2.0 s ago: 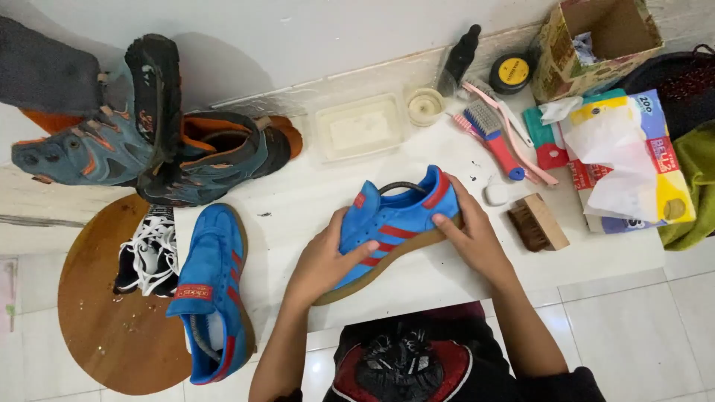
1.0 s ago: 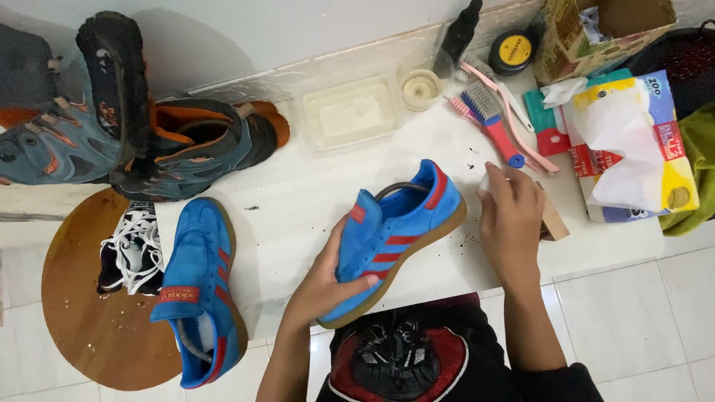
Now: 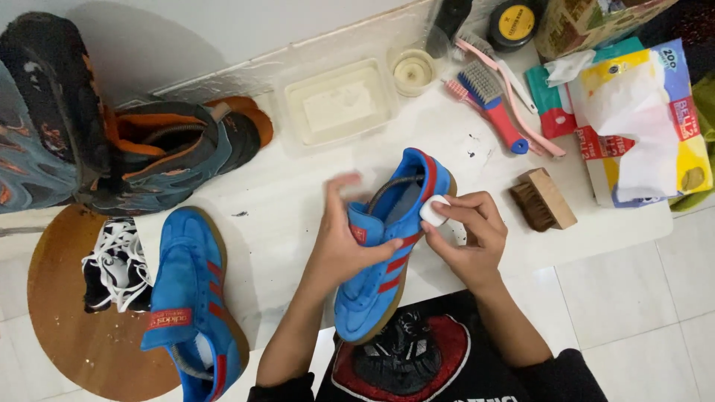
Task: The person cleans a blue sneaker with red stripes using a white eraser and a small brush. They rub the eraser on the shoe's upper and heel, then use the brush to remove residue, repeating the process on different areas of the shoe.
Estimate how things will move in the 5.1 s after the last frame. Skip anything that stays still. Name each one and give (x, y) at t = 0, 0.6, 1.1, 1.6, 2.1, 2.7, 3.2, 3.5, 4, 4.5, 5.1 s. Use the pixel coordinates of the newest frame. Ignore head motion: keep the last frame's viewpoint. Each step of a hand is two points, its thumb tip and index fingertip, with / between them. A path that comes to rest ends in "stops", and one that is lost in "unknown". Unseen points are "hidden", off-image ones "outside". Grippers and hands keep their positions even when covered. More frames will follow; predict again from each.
white eraser: (435, 211) (429, 206) (441, 202) (435, 211) (423, 222) (434, 213) (417, 231) (426, 225) (421, 231) (428, 221) (422, 227)
left hand: (404, 249)/(357, 180) (416, 254)/(401, 216) (411, 250)/(405, 217) (413, 250)/(408, 219) (384, 225)/(405, 222) (383, 227)/(409, 219) (383, 227)/(409, 217) (384, 227)/(410, 218) (389, 223)/(409, 218) (396, 220)/(394, 233) (393, 219)/(392, 235)
right hand: (424, 221)/(438, 200) (419, 216)/(429, 199) (429, 211)/(442, 200) (425, 223)/(439, 210) (412, 233)/(427, 220) (420, 220)/(436, 211) (404, 246)/(421, 231) (416, 233)/(427, 224) (405, 243)/(419, 231) (410, 233)/(429, 221) (405, 240)/(422, 225)

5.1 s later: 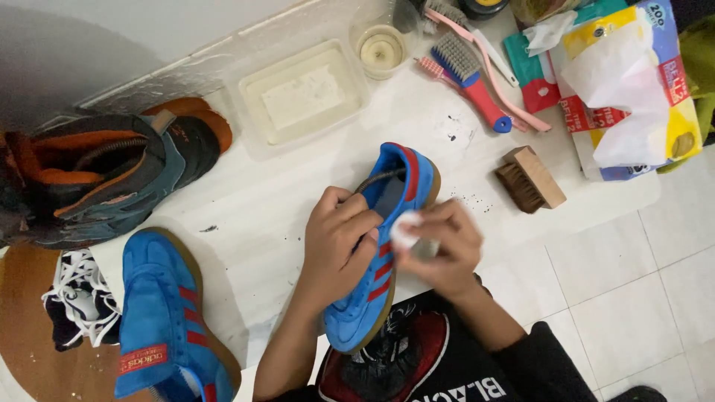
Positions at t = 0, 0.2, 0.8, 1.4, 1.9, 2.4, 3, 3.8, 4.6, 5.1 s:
white eraser: (407, 230) (420, 213) (416, 216) (400, 232) (414, 219) (433, 207) (414, 233) (415, 232) (404, 236) (402, 236)
left hand: (374, 227)/(375, 243) (373, 228)/(385, 234) (370, 230)/(392, 226) (370, 232)/(389, 224) (381, 231)/(383, 238) (383, 225)/(380, 241) (378, 223)/(373, 242) stops
right hand: (390, 244)/(406, 226) (403, 221)/(419, 208) (398, 226)/(415, 214) (385, 245)/(400, 231) (397, 228)/(413, 214) (415, 213)/(431, 203) (402, 237)/(412, 225) (400, 244)/(412, 231) (386, 256)/(400, 234) (384, 258)/(402, 240)

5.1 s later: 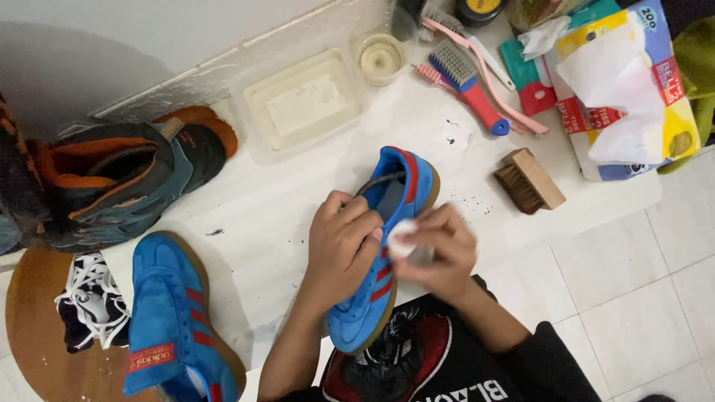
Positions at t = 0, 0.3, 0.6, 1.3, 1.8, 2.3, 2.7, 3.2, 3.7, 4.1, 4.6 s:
white eraser: (403, 237) (401, 240) (410, 228) (403, 234) (417, 222) (426, 218) (426, 223) (411, 231) (403, 235) (418, 213) (424, 211)
right hand: (386, 258)/(403, 240) (384, 254)/(398, 239) (393, 242)/(410, 226) (388, 251)/(402, 232) (400, 239)/(415, 218) (412, 227)/(425, 215) (410, 232)/(421, 220) (396, 245)/(410, 229) (388, 253)/(401, 237) (398, 228)/(415, 212) (408, 220)/(421, 206)

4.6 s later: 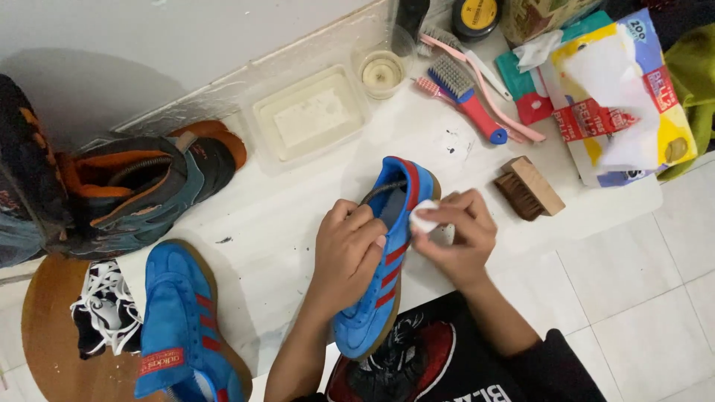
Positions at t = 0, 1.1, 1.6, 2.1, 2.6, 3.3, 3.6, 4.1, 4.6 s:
blue sneaker with red stripes: (382, 256) (384, 256) (382, 257) (384, 257) (383, 256) (383, 258) (381, 257) (382, 258) (364, 276)
white eraser: (425, 217) (422, 235) (423, 220) (424, 216) (425, 212) (411, 241) (415, 234) (414, 242) (442, 219)
left hand: (378, 230)/(384, 249) (380, 231)/(384, 250) (379, 234)/(384, 251) (383, 232)/(384, 251) (381, 232)/(386, 250) (380, 231)/(383, 249) (377, 232)/(383, 249) (378, 232)/(383, 251) (362, 241)/(349, 268)
right hand: (410, 226)/(422, 212) (406, 251)/(419, 235) (406, 229)/(419, 218) (408, 227)/(423, 213) (409, 220)/(422, 208) (396, 258)/(408, 240) (400, 247)/(411, 232) (403, 255)/(412, 241) (431, 228)/(442, 209)

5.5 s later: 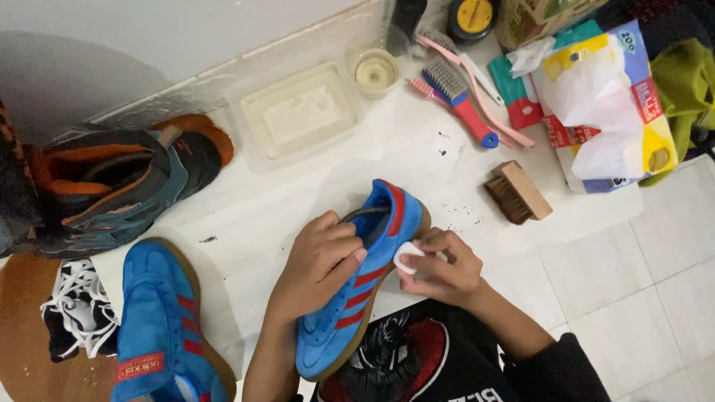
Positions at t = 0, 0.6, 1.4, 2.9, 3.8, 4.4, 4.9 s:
white eraser: (409, 258) (411, 252) (411, 250) (438, 213) (425, 236) (432, 224) (426, 233)
right hand: (398, 265)/(402, 258) (401, 267)/(407, 255) (398, 258)/(406, 251) (437, 234)/(447, 207) (415, 246)/(421, 238) (422, 233)/(431, 225) (414, 244)/(426, 239)

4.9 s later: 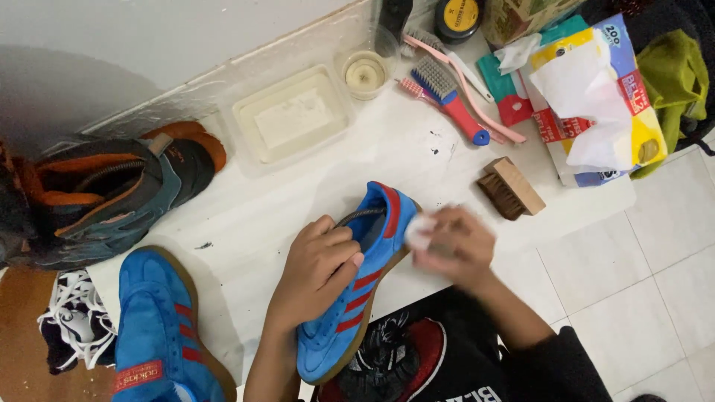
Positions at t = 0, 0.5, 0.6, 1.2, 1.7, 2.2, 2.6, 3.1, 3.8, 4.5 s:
white eraser: (420, 232) (408, 248) (422, 209) (420, 201) (423, 210) (419, 230) (426, 221) (427, 228) (408, 254) (424, 217)
right hand: (409, 244)/(421, 238) (398, 261)/(403, 250) (409, 232)/(418, 221) (410, 220)/(419, 201) (412, 223)/(421, 208) (411, 243)/(419, 230) (415, 231)/(426, 220) (417, 236)/(428, 228) (404, 264)/(413, 246) (413, 229)/(425, 216)

